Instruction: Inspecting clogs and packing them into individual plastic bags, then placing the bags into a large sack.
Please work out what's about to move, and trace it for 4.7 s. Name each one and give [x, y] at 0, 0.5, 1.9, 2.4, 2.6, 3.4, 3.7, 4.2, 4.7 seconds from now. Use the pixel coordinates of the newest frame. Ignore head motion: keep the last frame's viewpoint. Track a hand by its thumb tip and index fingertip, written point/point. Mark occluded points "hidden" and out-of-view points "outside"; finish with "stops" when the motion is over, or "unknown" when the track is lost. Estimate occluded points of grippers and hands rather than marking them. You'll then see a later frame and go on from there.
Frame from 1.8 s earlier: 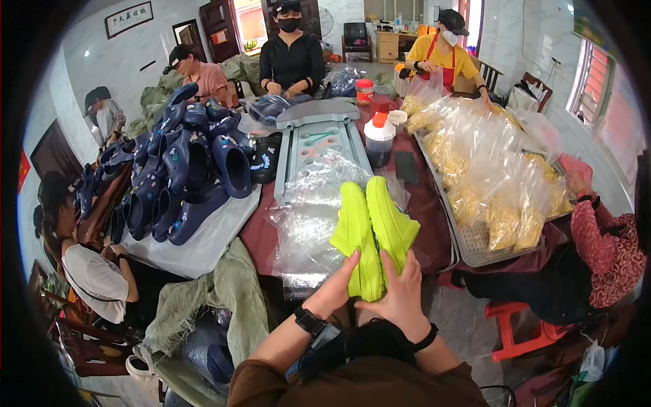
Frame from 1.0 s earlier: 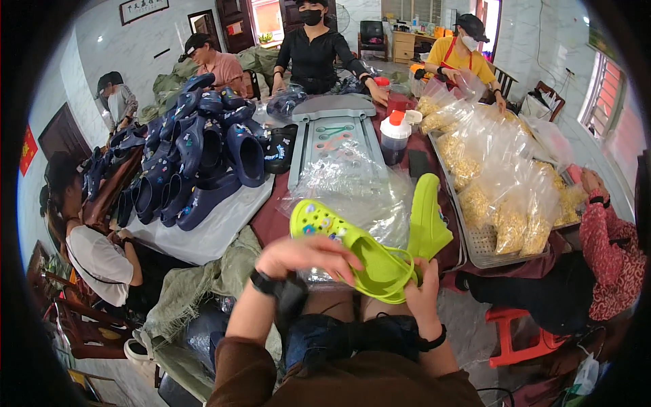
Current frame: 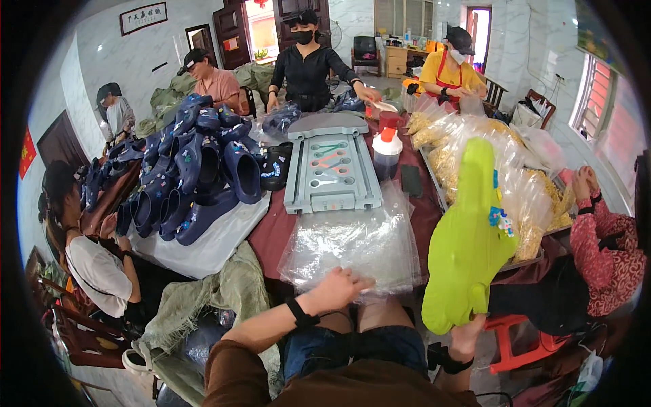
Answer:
lime green clog with charms: [476, 224] [362, 215] [369, 225] [350, 258] [340, 257] [334, 256] [328, 251] stops
lime green clog with charms: [448, 273] [430, 213] [422, 228] [404, 242] [397, 246] [395, 243] [363, 248] [357, 236] [355, 231]
clear plastic bag: [351, 244] [327, 258] [322, 237] [341, 242] stops
left hand: [355, 293]/[371, 280] [343, 289]/[353, 267] [325, 269]/[330, 254] [327, 277]/[327, 257] [331, 261]/[320, 249] [316, 262]/[313, 249] [317, 261]/[319, 259] [326, 273]/[325, 261] [328, 271]/[325, 255]
right hand: [474, 296]/[472, 276] [425, 262]/[426, 244] [412, 264]/[414, 249] [392, 275]/[401, 257] [377, 281]/[389, 261] [404, 255]/[423, 230] [376, 253]/[385, 231] [341, 286]/[374, 236] [343, 275]/[370, 231]

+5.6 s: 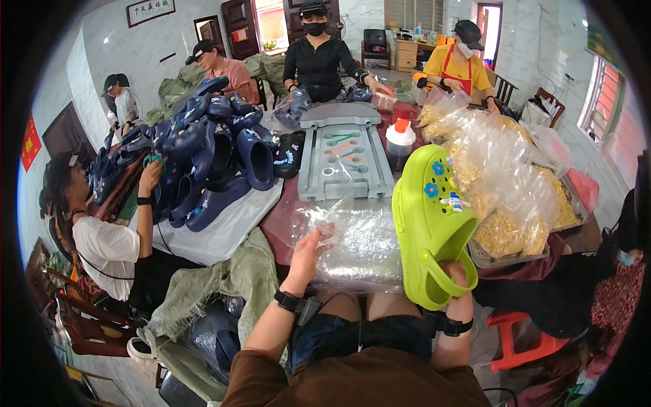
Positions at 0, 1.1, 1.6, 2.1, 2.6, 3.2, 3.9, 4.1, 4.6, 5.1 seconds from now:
lime green clog with charms: [433, 224] [416, 235] [425, 237] [435, 245] [396, 263] [367, 285] [373, 282] [374, 281] [390, 290] [379, 283]
lime green clog with charms: hidden hidden hidden [388, 250] [391, 250] [394, 250] [396, 244] [397, 243] [418, 248] [403, 246]
clear plastic bag: [348, 244] [352, 234] [350, 231] [320, 209] [318, 210] [329, 218] [322, 187] [330, 181] [342, 199] [349, 211]
left hand: [319, 231]/[332, 231] [318, 243]/[323, 224] [365, 262]/[376, 247] [352, 256]/[359, 240] [337, 232]/[342, 232] [332, 229]/[344, 227] [350, 235]/[359, 216] [356, 241]/[371, 222] [371, 256]/[388, 238] [364, 274]/[368, 244]
right hand: [441, 265]/[443, 240] [431, 254]/[428, 231] [445, 278]/[447, 246] [464, 293]/[445, 276] [429, 290]/[413, 257] [407, 306]/[412, 259] [399, 300]/[413, 253] [397, 296]/[413, 250] [414, 307]/[436, 263] [400, 297]/[417, 256]

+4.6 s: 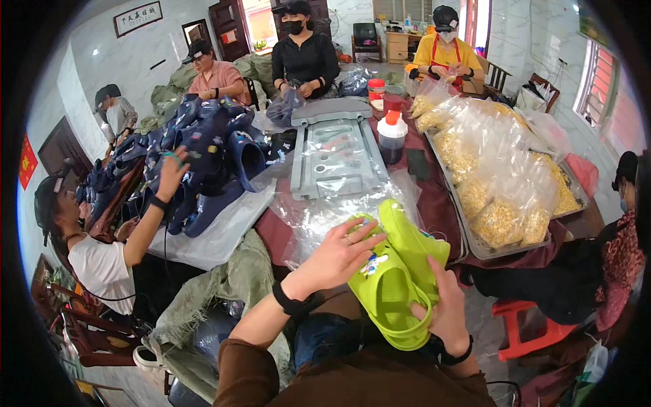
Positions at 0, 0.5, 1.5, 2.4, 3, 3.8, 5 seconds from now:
lime green clog with charms: [387, 287] [375, 279] [313, 269] [301, 248] [287, 234] [292, 231] [341, 232]
lime green clog with charms: [413, 242] [399, 241] [353, 253] [338, 244] [324, 242] [331, 241] [377, 232]
clear plastic bag: [325, 198] [331, 211] [308, 207] [291, 195] [304, 195] [322, 194] [353, 197]
left hand: [365, 253]/[382, 233] [360, 271]/[363, 240] [304, 267]/[285, 251] [291, 271]/[277, 254] [330, 288]/[287, 254] [328, 282]/[290, 248] [358, 256]/[333, 229]
right hand: [413, 304]/[433, 257] [398, 293]/[413, 251] [358, 271]/[368, 238] [338, 264]/[345, 236] [357, 240]/[354, 228] [364, 233]/[364, 235] [389, 257]/[397, 239]

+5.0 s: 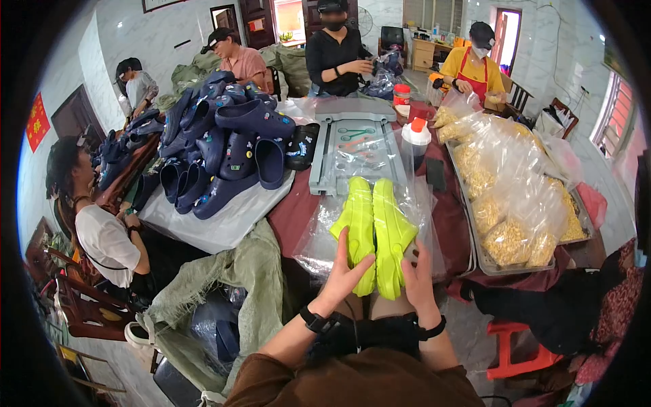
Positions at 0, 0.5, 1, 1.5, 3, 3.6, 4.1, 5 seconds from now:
lime green clog with charms: [356, 232] [372, 226] [367, 228] [363, 230] [332, 231] [333, 231] [332, 234] [342, 227]
lime green clog with charms: [392, 236] [403, 217] [400, 218] [396, 218] [369, 233] [370, 230] [370, 232] [378, 227]
clear plastic bag: [372, 198] [373, 197] [376, 195] [359, 204] [345, 209] [353, 219] [353, 222] [359, 228]
left hand: [371, 258]/[348, 228] [347, 242]/[350, 235] [354, 226]/[344, 211] [342, 248]/[342, 233] [370, 299]/[336, 252] [365, 289]/[327, 244] [328, 280]/[306, 247] [335, 267]/[321, 255]
right hand: [400, 263]/[410, 245] [371, 278]/[394, 240] unknown

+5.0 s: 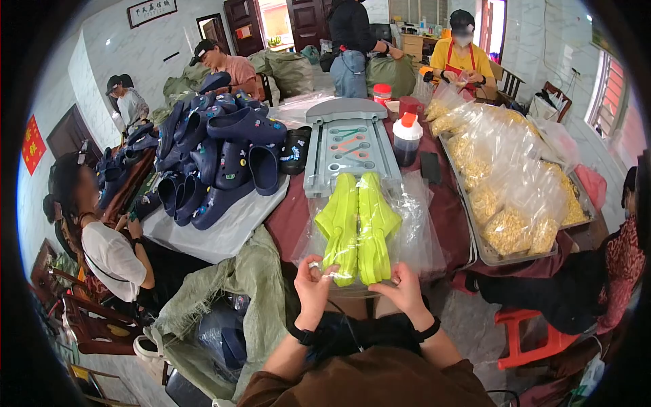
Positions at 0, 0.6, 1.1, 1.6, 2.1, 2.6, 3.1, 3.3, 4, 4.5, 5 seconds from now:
lime green clog with charms: [340, 228] [339, 230] [337, 232] [340, 230] [345, 231] [343, 232] [341, 232] [339, 231] [324, 229] [261, 276] [206, 316]
lime green clog with charms: [375, 226] [373, 226] [374, 229] [377, 227] [379, 228] [377, 228] [377, 228] [375, 228] [349, 236] [254, 249] [228, 337]
clear plastic bag: [356, 228] [356, 230] [356, 233] [359, 234] [362, 236] [360, 236] [359, 234] [358, 233] [346, 239] [255, 250] [220, 332]
left hand: [336, 269]/[321, 258] [347, 286]/[325, 268] [340, 292]/[316, 264] [338, 290]/[316, 264] [338, 292]/[335, 265] [324, 292]/[324, 289] [372, 310]/[332, 251] [378, 315]/[333, 252] [341, 289]/[316, 257] [239, 304]/[217, 265] [207, 369]/[191, 333]
right hand: [371, 290]/[394, 280] [382, 284]/[406, 280] [388, 287]/[402, 277] [408, 291]/[410, 273] [403, 306]/[402, 279] [384, 290]/[398, 271] [384, 287]/[397, 270] [371, 295]/[383, 272] [368, 287]/[376, 264] [382, 273]/[391, 246] [362, 272]/[369, 249]

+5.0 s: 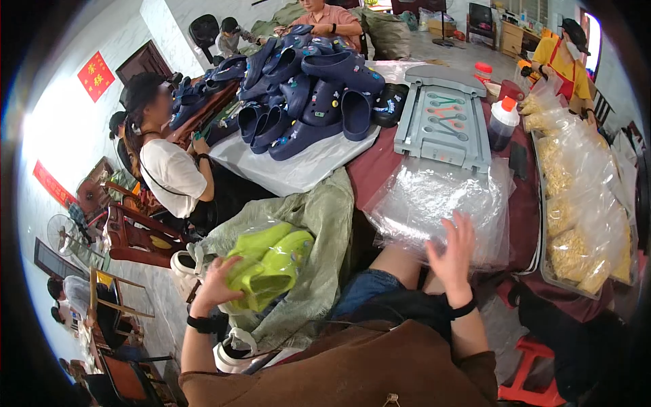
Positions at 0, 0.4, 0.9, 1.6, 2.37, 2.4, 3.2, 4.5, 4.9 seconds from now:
lime green clog with charms: [259, 244] [295, 250] hidden hidden hidden hidden hidden hidden hidden
lime green clog with charms: [275, 270] [298, 279] [291, 279] [284, 279] [277, 278] [277, 278] hidden hidden hidden
clear plastic bag: [269, 263] [294, 269] [286, 273] [279, 276] hidden hidden hidden hidden hidden
large green woven sack: [295, 270] [294, 253] [296, 265] [294, 260] [286, 262] stops
navy clog with lettering charm: [356, 114] [356, 114] [356, 114] [356, 114] [356, 114] [356, 114] [357, 111] [366, 103] [448, 183]
navy clog with colorful charms: [342, 71] [342, 71] [342, 71] [342, 71] [342, 71] [342, 71] [342, 71] [340, 63] [422, 123]
left hand: [241, 296]/[238, 257] [267, 292]/[281, 257] [294, 287]/[305, 259] [278, 294]/[284, 263] [313, 233]/[318, 208] [331, 227]/[339, 199] [360, 128]/[341, 102] [345, 86]/[343, 80] [415, 163]/[411, 159]
right hand: [431, 242]/[446, 221] [334, 251]/[333, 256] [294, 325]/[285, 321] [343, 261]/[339, 252] [374, 256]/[372, 235] [374, 254]/[373, 234] [454, 230]/[457, 222] [458, 229]/[459, 227] [434, 246]/[463, 205]

